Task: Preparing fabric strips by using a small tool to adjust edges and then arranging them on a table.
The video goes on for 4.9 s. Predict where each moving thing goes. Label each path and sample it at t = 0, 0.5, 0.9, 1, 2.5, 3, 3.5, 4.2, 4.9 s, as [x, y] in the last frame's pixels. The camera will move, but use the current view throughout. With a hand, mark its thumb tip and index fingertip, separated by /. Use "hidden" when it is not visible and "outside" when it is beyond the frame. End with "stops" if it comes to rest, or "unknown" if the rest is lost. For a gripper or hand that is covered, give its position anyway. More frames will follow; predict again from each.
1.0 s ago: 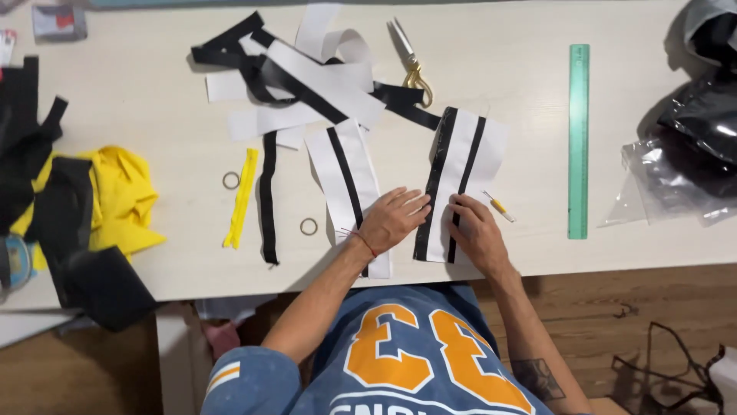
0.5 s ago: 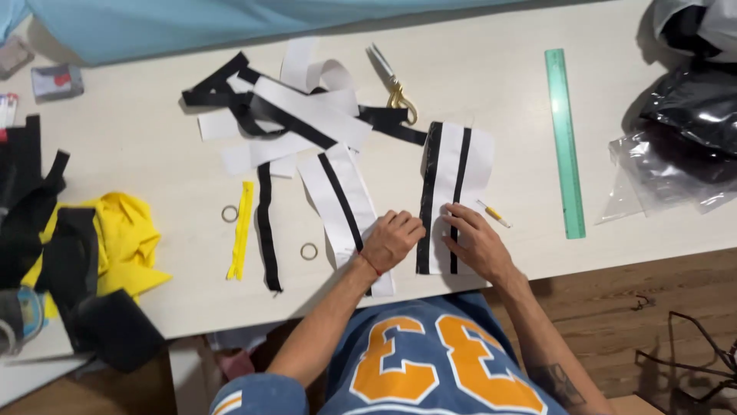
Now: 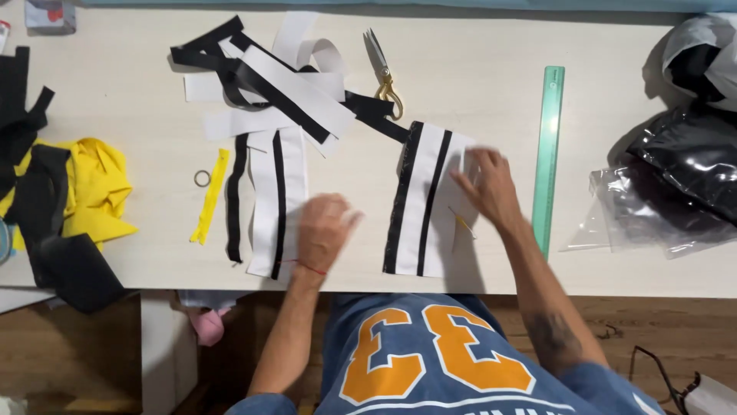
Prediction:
white fabric panel with two black stripes: [431, 201] [434, 199] [433, 206] [434, 205] [433, 205] [435, 210] [434, 211] [447, 199] [448, 199]
yellow-handled seam ripper: [462, 222] [462, 222] [462, 222] [462, 222] [462, 222] [485, 214] [523, 195] stops
left hand: [363, 213]/[348, 211] [437, 280]/[441, 265] [436, 287]/[456, 269] [435, 300]/[455, 276] [429, 287]/[445, 255] [422, 269]/[438, 236] [438, 192]/[457, 173] [476, 169]/[479, 128] [477, 168]/[479, 128]
right hand: [451, 173]/[466, 154] [422, 136]/[440, 136] [421, 137]/[437, 136] [421, 139]/[437, 136] [464, 162]/[479, 132] [487, 225]/[489, 216] [419, 245]/[415, 233] [388, 264]/[415, 220] [387, 262]/[416, 220]

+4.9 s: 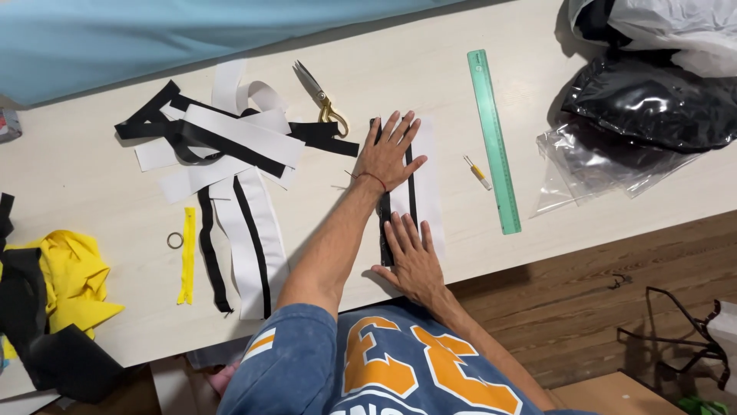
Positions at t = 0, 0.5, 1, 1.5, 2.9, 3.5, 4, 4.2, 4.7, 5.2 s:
white fabric panel with two black stripes: [409, 194] [406, 190] [406, 186] [406, 187] [413, 186] [411, 189] [410, 184] [410, 185] [405, 182] [405, 240]
left hand: [428, 158]/[420, 120] [372, 164]/[371, 150] [399, 267]/[394, 223] [401, 265]/[400, 253] [396, 195]/[400, 161] [391, 136]/[389, 106] [408, 257]/[401, 244] [407, 269]/[397, 252] [397, 255]/[399, 247] [398, 252]/[400, 245]
right hand: [368, 268]/[384, 222] [424, 271]/[428, 251] [420, 271]/[414, 258] [421, 274]/[416, 259] [401, 291]/[387, 265] [407, 296]/[400, 270] [438, 243]/[450, 233] [425, 244]/[440, 239] [422, 241]/[440, 218] [419, 245]/[428, 211]

